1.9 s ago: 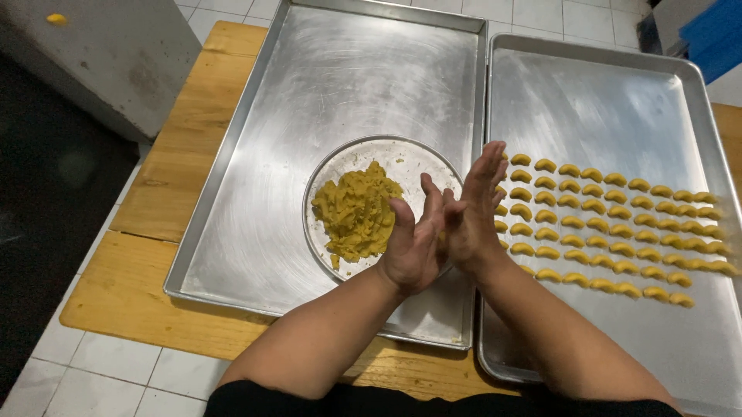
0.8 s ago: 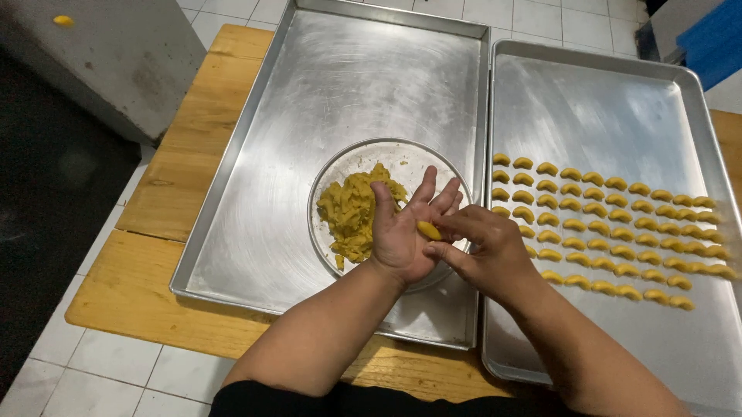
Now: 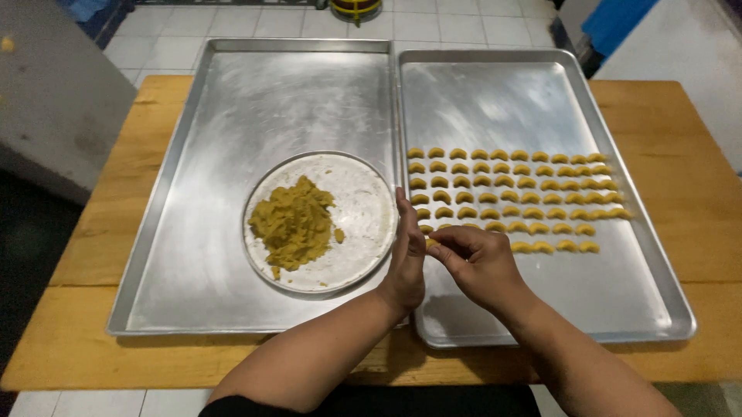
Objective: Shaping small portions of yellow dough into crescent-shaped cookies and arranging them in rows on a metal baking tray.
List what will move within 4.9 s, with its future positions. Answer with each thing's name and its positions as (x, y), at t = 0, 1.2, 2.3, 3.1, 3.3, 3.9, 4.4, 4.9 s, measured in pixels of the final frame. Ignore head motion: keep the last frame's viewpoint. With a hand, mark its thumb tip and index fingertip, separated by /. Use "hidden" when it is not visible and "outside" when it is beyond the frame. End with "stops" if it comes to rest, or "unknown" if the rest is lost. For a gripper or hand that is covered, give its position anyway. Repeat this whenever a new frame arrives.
small yellow dough piece: (431, 244) (618, 229) (627, 223) (631, 229) (631, 229) hidden hidden hidden
left hand: (411, 228)/(401, 190) (618, 268)/(605, 244) (619, 271)/(607, 251) (475, 195)/(471, 175) (366, 192)/(362, 173) (282, 187)/(279, 173) (284, 190)/(281, 175) (290, 189)/(323, 184)
right hand: (429, 244)/(428, 233) (627, 230)/(628, 223) (624, 226)/(635, 221) (525, 223)/(520, 217) (441, 225)/(433, 216) (322, 202)/(310, 193) (334, 210)/(336, 206) (316, 222)/(313, 213)

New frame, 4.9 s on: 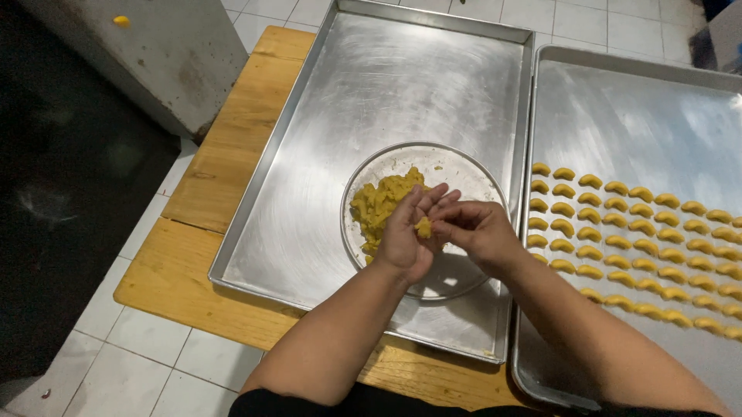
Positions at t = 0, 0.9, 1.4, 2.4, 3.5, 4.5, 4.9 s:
small yellow dough piece: (423, 228) (399, 221) (411, 230) hidden hidden hidden hidden
left hand: (416, 187)/(446, 187) (355, 173)/(425, 166) (370, 182)/(439, 175) (377, 198)/(431, 187) (386, 205)/(465, 187) (394, 217)/(456, 185) (389, 228)/(454, 185)
right hand: (430, 227)/(428, 216) (443, 211)/(441, 210) (415, 239)/(419, 230) (399, 313)/(405, 218) (440, 246)/(475, 160) (441, 243)/(487, 160) (438, 244)/(481, 166)

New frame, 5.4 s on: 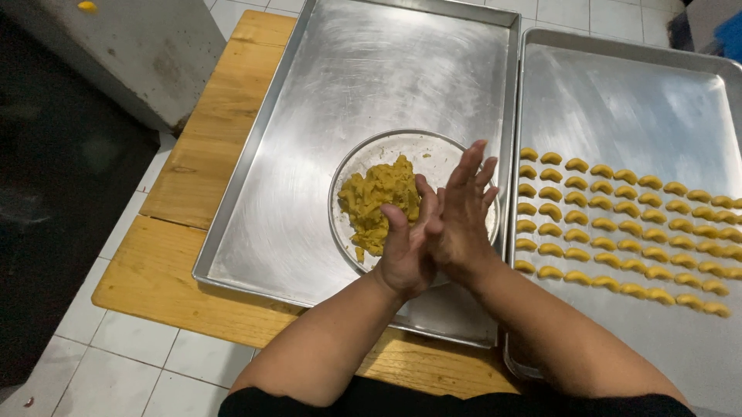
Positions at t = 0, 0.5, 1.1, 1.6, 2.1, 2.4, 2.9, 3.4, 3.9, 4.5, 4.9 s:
small yellow dough piece: hidden hidden hidden (414, 224) (421, 227) (443, 238) (639, 278) outside outside outside outside
left hand: (379, 214)/(434, 174) (375, 208)/(443, 166) (375, 198)/(458, 175) (344, 188)/(415, 167) (392, 197)/(423, 161) (415, 206)/(419, 177) (575, 241)/(570, 207) outside outside outside outside
right hand: (430, 226)/(469, 149) (428, 227)/(466, 152) (424, 214)/(476, 143) (416, 243)/(422, 217) (422, 229)/(425, 221) (441, 237)/(440, 226) (620, 277)/(625, 260) outside outside outside outside

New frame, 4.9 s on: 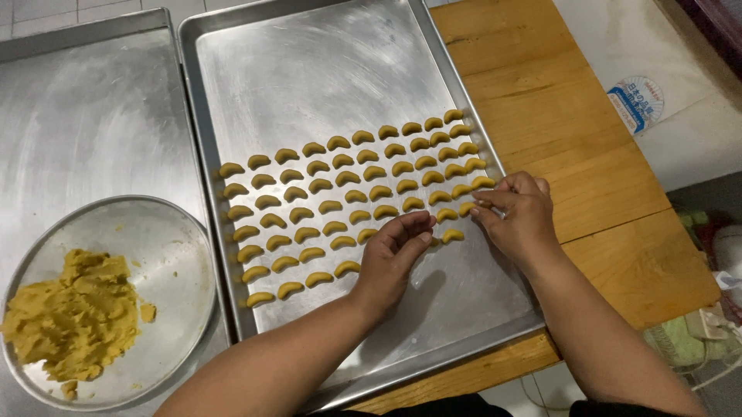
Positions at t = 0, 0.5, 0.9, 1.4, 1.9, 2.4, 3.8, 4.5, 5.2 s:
small yellow dough piece: (467, 208) (430, 237) (385, 272) hidden hidden hidden hidden hidden hidden
small yellow dough piece: hidden hidden hidden hidden (146, 317) (151, 325) (65, 335) (34, 341) (0, 347)
left hand: (431, 235)/(429, 215) (270, 246)/(274, 225) outside outside outside outside (18, 290)/(71, 270) outside/(65, 263) outside
right hand: (477, 209)/(476, 197) (356, 244)/(362, 245) (178, 324)/(162, 281) (129, 312)/(123, 260) (133, 310)/(158, 305) (154, 333)/(151, 323) (31, 353)/(54, 330) outside (119, 308)/(118, 300)

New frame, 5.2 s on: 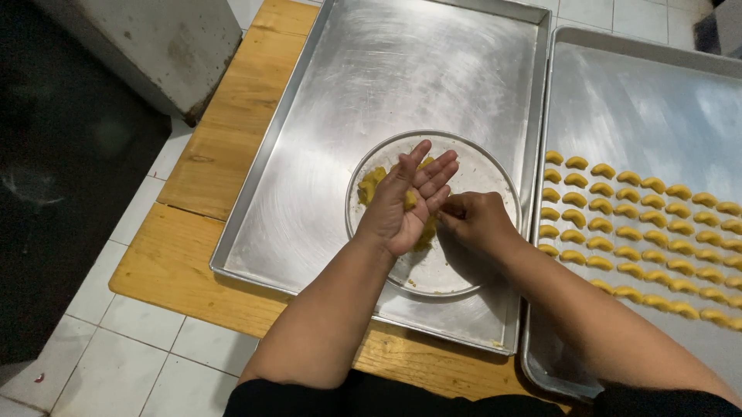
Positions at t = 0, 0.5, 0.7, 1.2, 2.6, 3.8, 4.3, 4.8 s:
small yellow dough piece: (409, 200) (427, 216) (430, 216) hidden hidden hidden hidden hidden
left hand: (405, 153)/(431, 141) (395, 164)/(458, 158) (387, 163)/(450, 156) (400, 170)/(484, 169) (431, 172)/(476, 180) (387, 171)/(454, 160) (415, 164)/(497, 155) (398, 301)/(443, 179)
right hand: (440, 217)/(440, 210) (431, 221)/(434, 210) (438, 222)/(456, 170) (437, 207)/(461, 128) (443, 225)/(433, 233) (430, 206)/(429, 146) (423, 256)/(453, 147) (427, 275)/(451, 169)

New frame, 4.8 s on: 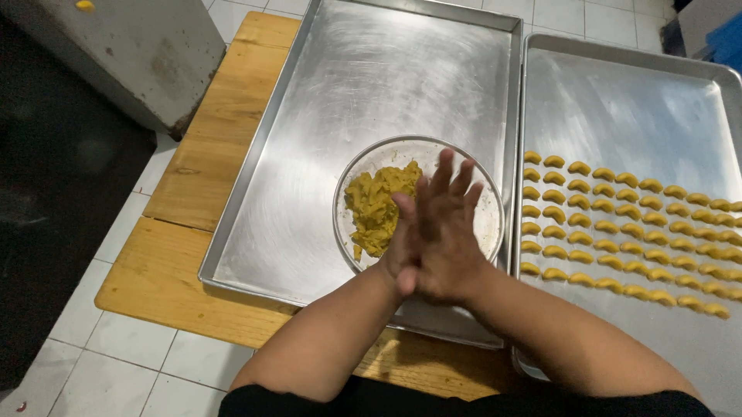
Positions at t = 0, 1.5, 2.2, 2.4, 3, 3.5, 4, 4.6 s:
small yellow dough piece: hidden hidden hidden hidden hidden hidden (432, 232) (477, 262)
left hand: (384, 300)/(421, 180) (387, 202)/(441, 175) (392, 206)/(438, 171) (396, 198)/(453, 159) (383, 205)/(451, 168) (395, 183)/(455, 156) (367, 186)/(446, 167) (457, 207)/(472, 179)
right hand: (411, 273)/(429, 170) (405, 316)/(422, 200) (441, 225)/(478, 149) (432, 240)/(470, 157) (430, 239)/(465, 160) (418, 262)/(446, 174) (452, 210)/(460, 177) (479, 271)/(477, 257)

